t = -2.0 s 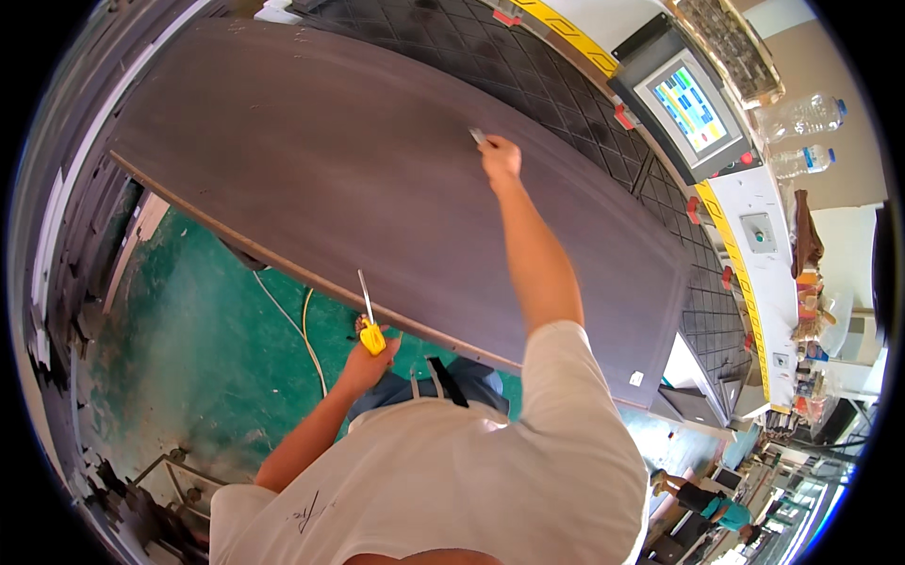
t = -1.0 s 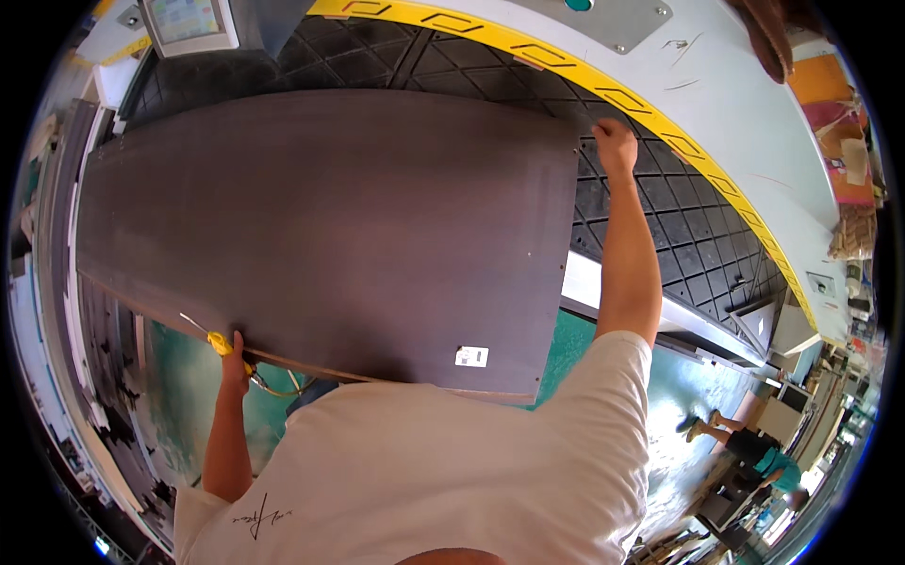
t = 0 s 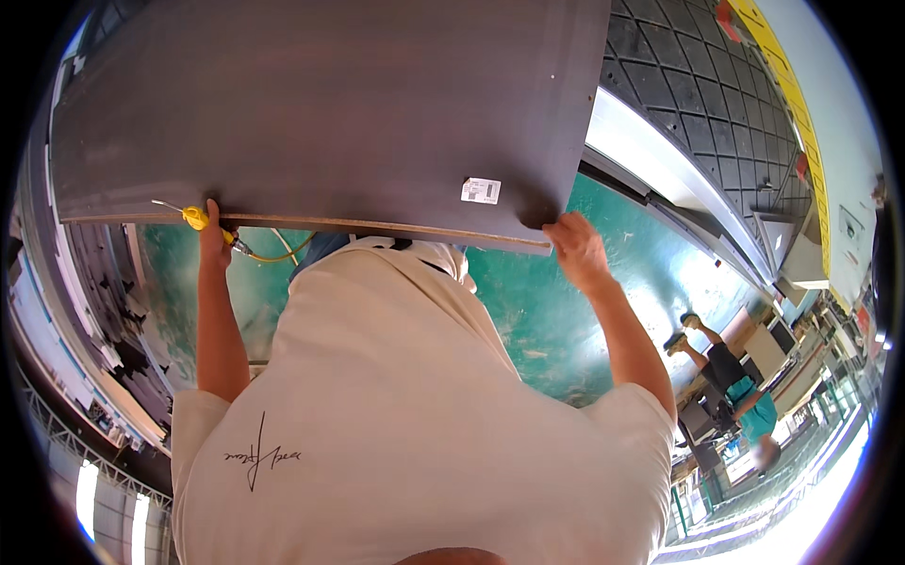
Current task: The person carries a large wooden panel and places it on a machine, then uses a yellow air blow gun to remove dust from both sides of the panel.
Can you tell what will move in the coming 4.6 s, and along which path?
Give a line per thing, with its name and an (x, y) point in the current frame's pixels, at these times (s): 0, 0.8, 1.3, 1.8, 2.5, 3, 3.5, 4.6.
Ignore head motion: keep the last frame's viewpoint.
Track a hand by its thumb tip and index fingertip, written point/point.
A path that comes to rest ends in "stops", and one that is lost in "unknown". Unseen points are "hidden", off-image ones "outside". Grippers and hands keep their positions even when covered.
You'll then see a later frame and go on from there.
small metal scraper blade: (547, 230) (554, 166) (540, 226) (560, 154) (550, 264) (547, 238) (541, 243) (539, 243)
left hand: (211, 198)/(222, 210) (208, 194)/(215, 206) (207, 193)/(214, 207) (208, 191)/(213, 206) (206, 193)/(212, 207) (202, 190)/(208, 207) stops
right hand: (559, 229)/(551, 223) (570, 177)/(562, 164) (563, 229)/(553, 217) (569, 160)/(564, 156) (557, 268)/(551, 262) (561, 242)/(558, 235) (556, 247)/(553, 244) (556, 247)/(553, 244)

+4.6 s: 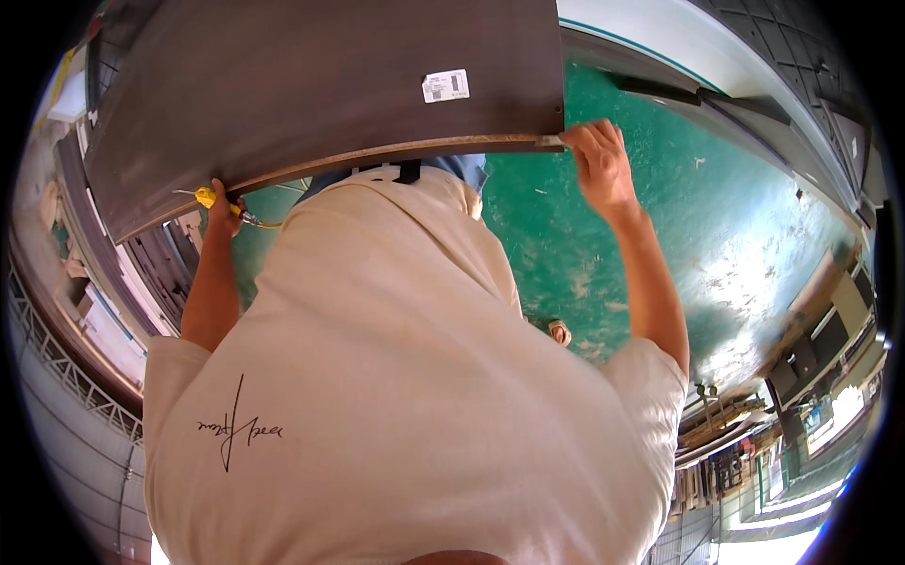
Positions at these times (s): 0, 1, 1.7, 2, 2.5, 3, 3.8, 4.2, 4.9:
yellow air blow gun: (205, 196) (206, 197) (208, 196) (214, 199) (223, 200) (209, 246) (199, 259) (181, 251) (182, 300)
small metal scraper blade: (552, 140) (553, 141) (592, 131) (569, 16) outside hidden hidden hidden (102, 105)
left hand: (216, 176)/(225, 190) (217, 174)/(227, 190) (217, 178)/(229, 190) (224, 177)/(236, 187) (235, 182)/(246, 192) (221, 230)/(228, 232) (204, 255)/(207, 251) (184, 249)/(186, 245) (182, 301)/(181, 299)
right hand: (576, 142)/(569, 138) (577, 148)/(569, 142) (610, 133)/(603, 118) (553, 15)/(549, 3) outside outside outside outside (102, 109)/(106, 101)

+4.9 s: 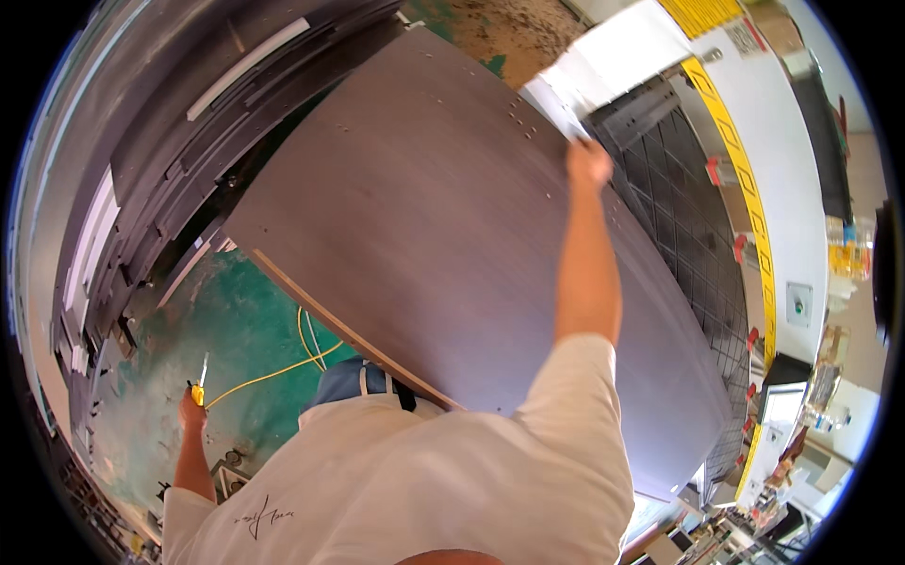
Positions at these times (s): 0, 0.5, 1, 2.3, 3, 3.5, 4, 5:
yellow air blow gun: (198, 394) (216, 321) (177, 272) (183, 248) (199, 252) (196, 252) (207, 252) (193, 365)
small metal scraper blade: (578, 137) (624, 249) hidden hidden hidden hidden hidden hidden
left hand: (198, 396)/(193, 386) (230, 331)/(229, 323) (190, 278)/(192, 274) (195, 255)/(199, 255) (209, 259)/(212, 259) (208, 259)/(211, 258) (217, 261)/(221, 261) (197, 370)/(184, 351)
right hand: (579, 144)/(581, 146) (633, 237)/(638, 243) (464, 35)/(469, 39) (393, 77)/(388, 72) (324, 134)/(326, 133) (422, 71)/(430, 71) (322, 139)/(328, 136) (311, 185)/(312, 185)

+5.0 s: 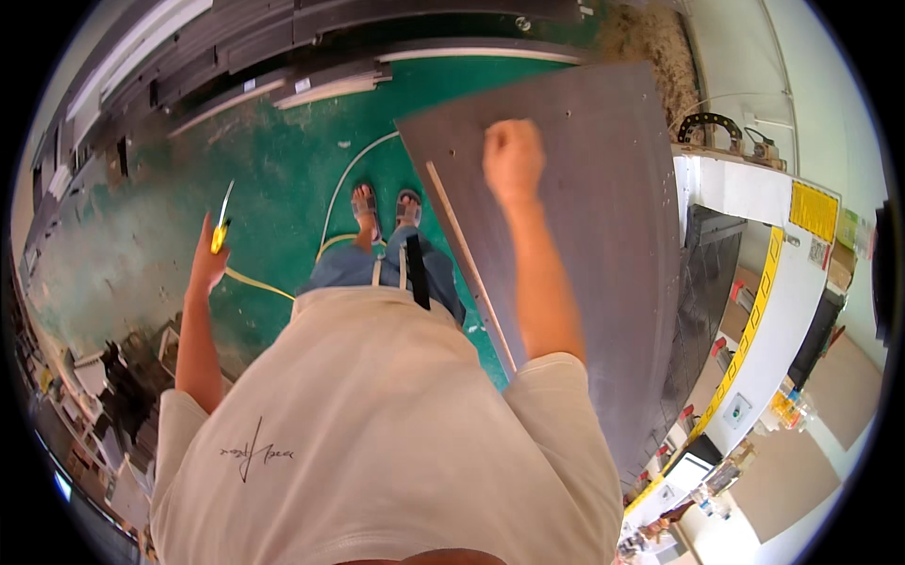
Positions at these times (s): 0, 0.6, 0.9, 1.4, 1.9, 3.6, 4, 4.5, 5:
yellow air blow gun: (219, 237) (288, 190) (289, 260) (315, 348) (338, 365) (402, 448) (409, 459) (410, 459) (418, 477)
small metal scraper blade: hidden (525, 108) (421, 103) hidden hidden hidden hidden hidden hidden
left hand: (224, 244)/(213, 217) (310, 218)/(283, 234) (303, 278)/(282, 281) (324, 358)/(315, 358) (349, 375)/(343, 371) (412, 451)/(403, 446) (419, 462)/(410, 456) (421, 462)/(414, 456) (429, 478)/(422, 472)
right hand: (502, 131)/(502, 131) (523, 108)/(527, 104) (419, 106)/(419, 102) (465, 249)/(463, 248) (521, 371)/(516, 369) (524, 347)/(526, 341) (528, 400)/(528, 399) (555, 465)/(553, 465) (555, 436)/(558, 434)

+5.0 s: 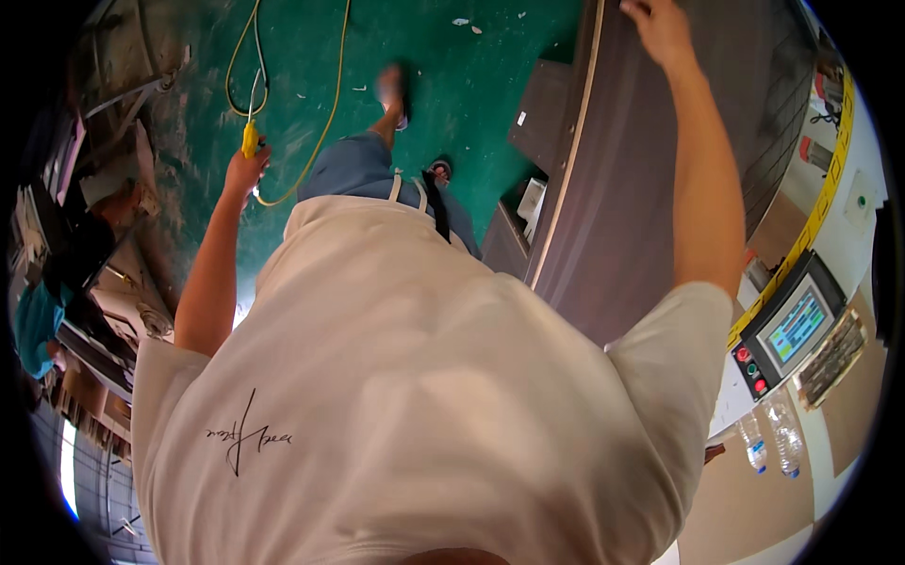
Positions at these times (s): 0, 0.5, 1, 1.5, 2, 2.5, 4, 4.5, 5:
yellow air blow gun: (250, 138) (355, 234) (316, 295) (318, 284) (336, 283) (455, 380) (563, 196) outside hidden
small metal scraper blade: hidden hidden hidden (516, 319) (507, 390) (510, 372) (580, 231) (649, 68) outside
left hand: (268, 149)/(265, 141) (364, 245)/(355, 227) (331, 300)/(317, 287) (331, 295)/(324, 281) (339, 294)/(331, 280) (438, 384)/(432, 376) (516, 208)/(500, 174) outside unknown
right hand: (626, 7)/(631, 7) (543, 295)/(538, 295) (574, 91)/(579, 87) (521, 320)/(520, 321) (507, 384)/(506, 384) (516, 372)/(516, 367) (585, 233)/(586, 226) (653, 65)/(652, 66) outside

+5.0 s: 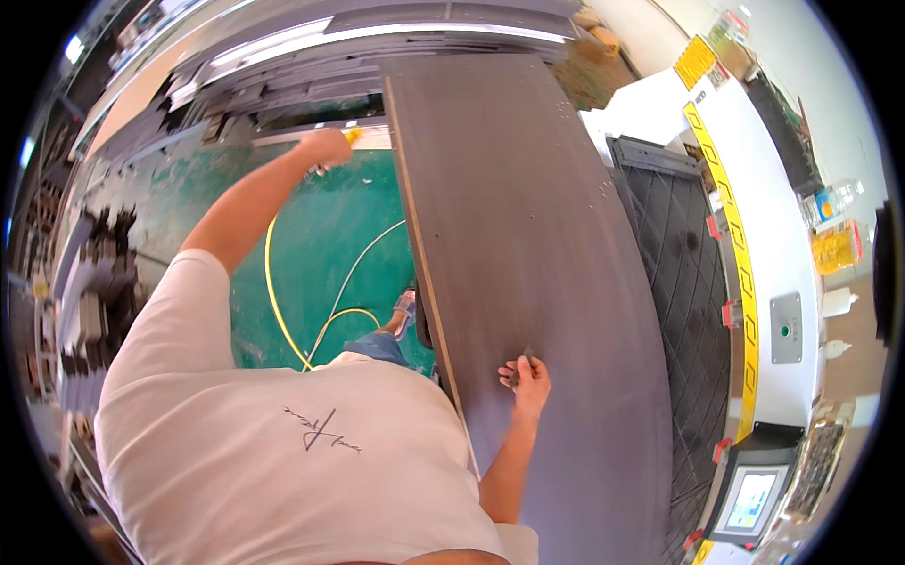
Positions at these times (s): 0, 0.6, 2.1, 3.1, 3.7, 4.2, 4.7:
yellow air blow gun: (351, 137) (542, 105) (514, 212) outside outside (426, 524) (435, 517)
small metal scraper blade: (525, 362) (535, 391) hidden hidden hidden hidden hidden
left hand: (342, 154)/(333, 162) (531, 121)/(526, 121) (513, 204)/(498, 201) (466, 319)/(489, 301) (453, 376)/(493, 388) (466, 370)/(498, 380) (431, 416)/(468, 430)
right hand: (523, 357)/(521, 356) (541, 386)/(537, 386) (492, 221)/(490, 209) outside outside (423, 527)/(433, 523) (449, 524)/(472, 518)

